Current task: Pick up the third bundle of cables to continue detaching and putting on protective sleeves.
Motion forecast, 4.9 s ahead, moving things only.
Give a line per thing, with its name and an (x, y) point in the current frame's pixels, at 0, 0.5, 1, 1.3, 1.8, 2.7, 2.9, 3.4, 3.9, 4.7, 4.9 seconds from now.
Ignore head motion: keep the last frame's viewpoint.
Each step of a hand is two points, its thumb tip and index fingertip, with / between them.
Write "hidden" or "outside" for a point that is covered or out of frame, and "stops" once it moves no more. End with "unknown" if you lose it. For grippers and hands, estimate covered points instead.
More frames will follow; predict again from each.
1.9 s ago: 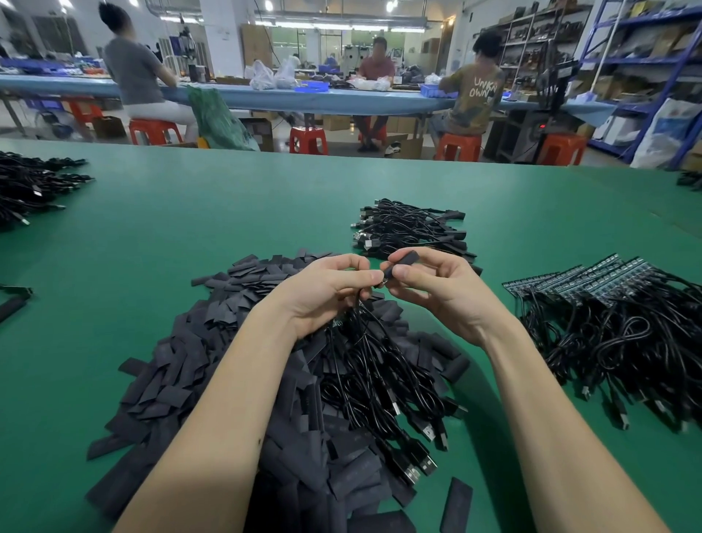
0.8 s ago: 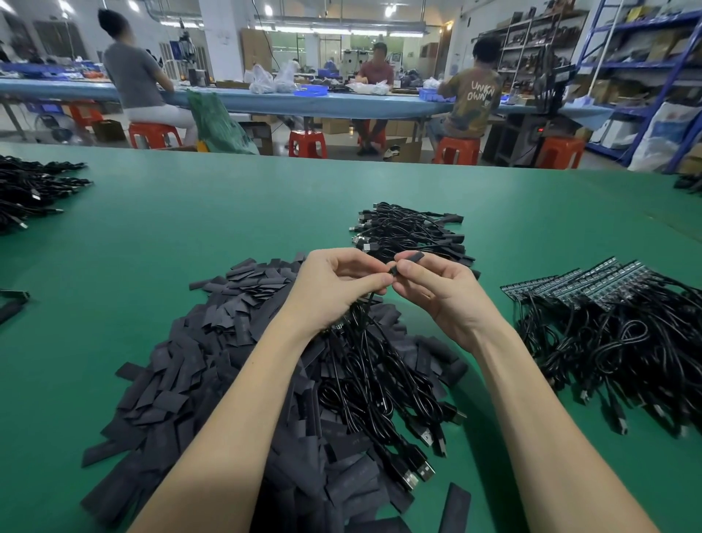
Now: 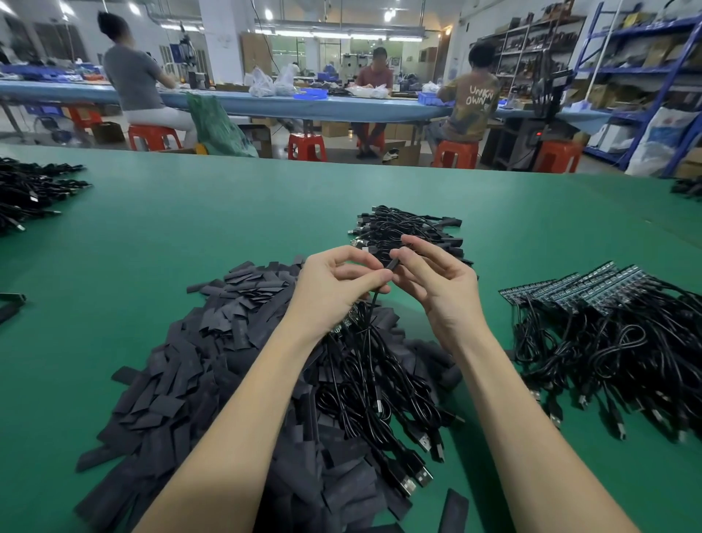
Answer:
bundle of black USB cables on a circuit board strip: (366, 395) (366, 395) (366, 395) (366, 395) (366, 395) (366, 395) (366, 395) (377, 389) (381, 372) (380, 374) (378, 381)
black USB cable with small circuit board: (371, 339) (372, 335) (388, 298) (400, 261) (417, 227) hidden hidden hidden hidden hidden hidden
flat black protective sleeve: (397, 260) (401, 260) (429, 242) (453, 244) hidden hidden hidden hidden hidden hidden hidden
left hand: (393, 273)/(383, 269) (397, 265)/(388, 269) (410, 309)/(395, 279) (403, 273)/(394, 263) (405, 228)/(412, 227) (374, 270)/(377, 272) (361, 276)/(365, 277) (364, 275)/(364, 277) (384, 272)/(379, 269) (371, 277)/(378, 272) (374, 276)/(374, 269)
right hand: (396, 253)/(399, 240) (401, 255)/(400, 246) (431, 237)/(435, 231) (456, 239)/(456, 238) (443, 270)/(439, 272) (385, 285)/(381, 293) (345, 309)/(356, 311) (381, 304)/(379, 286) (389, 263)/(386, 267) (378, 266)/(371, 270) (385, 260)/(383, 269)

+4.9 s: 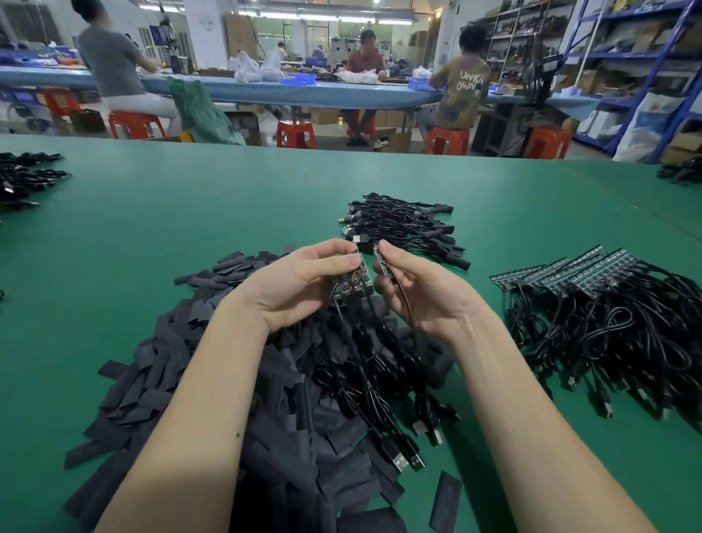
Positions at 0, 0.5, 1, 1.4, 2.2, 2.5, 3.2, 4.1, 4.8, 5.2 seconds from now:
bundle of black USB cables on a circuit board strip: (371, 368) (358, 382) stops
black USB cable with small circuit board: (415, 341) (403, 340) (396, 344) (390, 343) (386, 342) (384, 341) (382, 342) (372, 351) (378, 341) (376, 340)
flat black protective sleeve: hidden hidden hidden (388, 296) (407, 236) (418, 235) (419, 241) (409, 257) (402, 252) (402, 257)
left hand: (365, 263)/(365, 257) (389, 264)/(383, 259) (384, 260)/(376, 254) (382, 265)/(375, 257) (387, 272)/(387, 266) (386, 272)/(386, 267) (384, 274)/(387, 268) (375, 288)/(383, 278) (381, 274)/(372, 266) (383, 266)/(379, 264)
right hand: (377, 247)/(375, 255) (387, 233)/(392, 237) (392, 241)/(385, 257) (380, 303)/(392, 300) (398, 242)/(410, 241) (408, 240)/(423, 238) (412, 244)/(413, 232) (406, 261)/(400, 245) (395, 250)/(392, 245) (403, 248)/(401, 251)

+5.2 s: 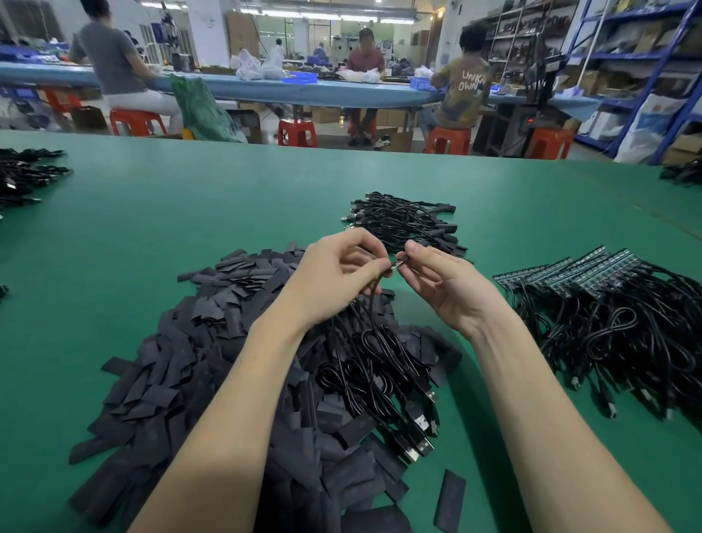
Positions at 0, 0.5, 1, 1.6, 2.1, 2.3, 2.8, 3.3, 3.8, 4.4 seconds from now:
black USB cable with small circuit board: (381, 339) (380, 338) (379, 338) (379, 336) (378, 335) (377, 333) (378, 333) (378, 330) (390, 320) (391, 273)
flat black protective sleeve: (407, 256) (408, 260) (403, 263) (402, 263) (401, 264) (396, 254) (395, 257) (395, 255) (413, 240) (458, 238)
left hand: (387, 265)/(384, 263) (391, 279)/(394, 275) (386, 281)/(389, 277) (391, 277)/(387, 270) (390, 281)/(391, 272) (389, 273)/(387, 263) (388, 274)/(384, 265) (389, 273)/(384, 265) (405, 272)/(393, 271) (406, 275)/(392, 260)
right hand: (408, 247)/(406, 250) (406, 251)/(402, 257) (401, 254)/(397, 256) (399, 255)/(393, 257) (396, 260)/(391, 261) (394, 248)/(397, 238) (392, 251)/(394, 240) (390, 250)/(395, 236) (411, 231)/(415, 220) (467, 222)/(465, 231)

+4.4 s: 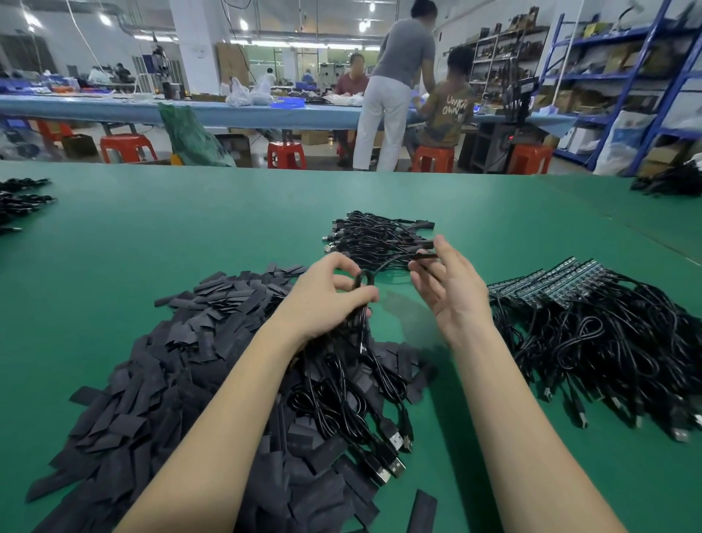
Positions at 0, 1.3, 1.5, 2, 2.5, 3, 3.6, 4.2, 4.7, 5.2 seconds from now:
bundle of black USB cables on a circuit board strip: (335, 398) (335, 398) (335, 398) (335, 398) (340, 394) (355, 387) (353, 385) (331, 401) stops
black USB cable with small circuit board: (364, 291) (375, 227) (378, 230) hidden hidden hidden hidden hidden hidden hidden
black USB cable with small circuit board: hidden hidden hidden hidden hidden hidden hidden (379, 338) (353, 336) (347, 339)
flat black protective sleeve: (429, 254) (426, 222) stops
left hand: (378, 292)/(364, 278) (353, 234)/(359, 231) (364, 240)/(367, 238) (372, 250)/(370, 252) (324, 271)/(326, 279) (350, 286)/(348, 282) (346, 286)/(347, 283) (369, 288)/(365, 278) (349, 268)/(346, 261) (358, 276)/(357, 273)
right hand: (435, 238)/(436, 247) (396, 277)/(383, 298) (396, 278)/(383, 299) (394, 279)/(381, 298) (321, 324)/(333, 322) (354, 311)/(352, 297) (350, 287)/(331, 284) (359, 261)/(361, 259) (360, 335)/(361, 329) (378, 263)/(381, 259)

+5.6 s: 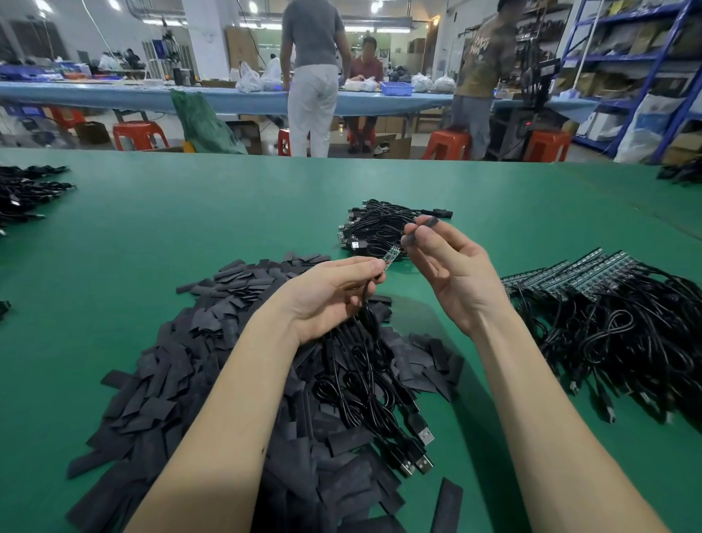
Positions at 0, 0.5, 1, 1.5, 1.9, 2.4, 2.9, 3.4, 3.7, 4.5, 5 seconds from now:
black USB cable with small circuit board: (371, 332) (368, 335) (370, 335) (384, 332) (381, 333) (386, 335) (392, 335) stops
flat black protective sleeve: (419, 231) (412, 248) (401, 259) (418, 253) (413, 254) (411, 255) (405, 260) (401, 257) stops
left hand: (386, 268)/(389, 268) (388, 283)/(386, 279) (380, 283)/(384, 278) (398, 273)/(391, 266) (398, 278)/(396, 274) (400, 276)/(396, 271) (400, 280)/(392, 270) (396, 272)/(391, 266) stops
right hand: (419, 234)/(417, 221) (412, 251)/(408, 234) (396, 264)/(400, 244) (414, 251)/(409, 248) (410, 248)/(405, 252) (405, 254)/(397, 260) (407, 250)/(400, 258) (402, 245)/(401, 231) (403, 239)/(408, 224) (398, 246)/(406, 229) (401, 243)/(403, 232)

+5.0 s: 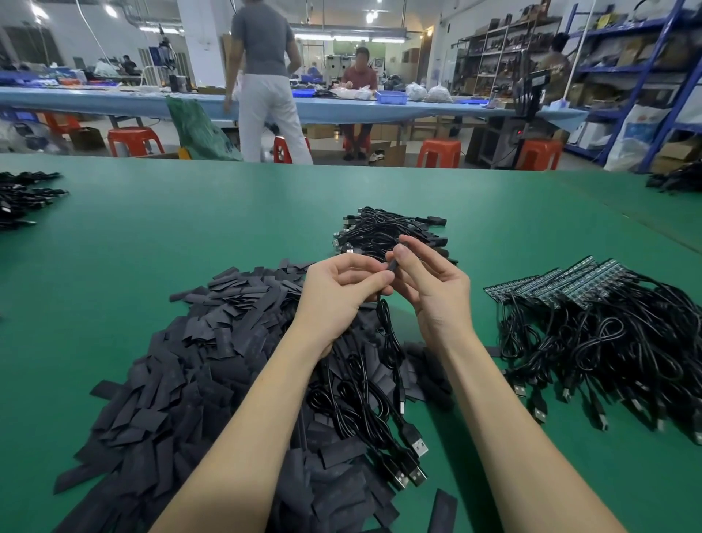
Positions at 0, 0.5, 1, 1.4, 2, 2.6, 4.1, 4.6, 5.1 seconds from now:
bundle of black USB cables on a circuit board strip: (349, 398) (349, 398) (349, 398) (349, 398) (349, 398) (366, 385) stops
black USB cable with small circuit board: (388, 339) (393, 335) (412, 242) (392, 217) hidden hidden hidden hidden hidden
flat black protective sleeve: (395, 264) (398, 262) (452, 199) hidden hidden hidden hidden hidden hidden
flat black protective sleeve: hidden hidden hidden hidden hidden hidden hidden (402, 333) (422, 252)
left hand: (391, 277)/(386, 271) (399, 277)/(385, 269) (406, 259)/(404, 253) (385, 209)/(389, 204) (366, 260)/(363, 263) (348, 254)/(343, 260) (379, 284)/(371, 275) (378, 284)/(373, 274) (390, 294)/(389, 285)
right hand: (396, 252)/(398, 240) (400, 247)/(405, 237) (484, 240)/(467, 245) (409, 274)/(399, 292) (389, 290)/(387, 305) (359, 302)/(357, 294) (387, 274)/(388, 287) (397, 334)/(407, 334) (421, 256)/(414, 243)

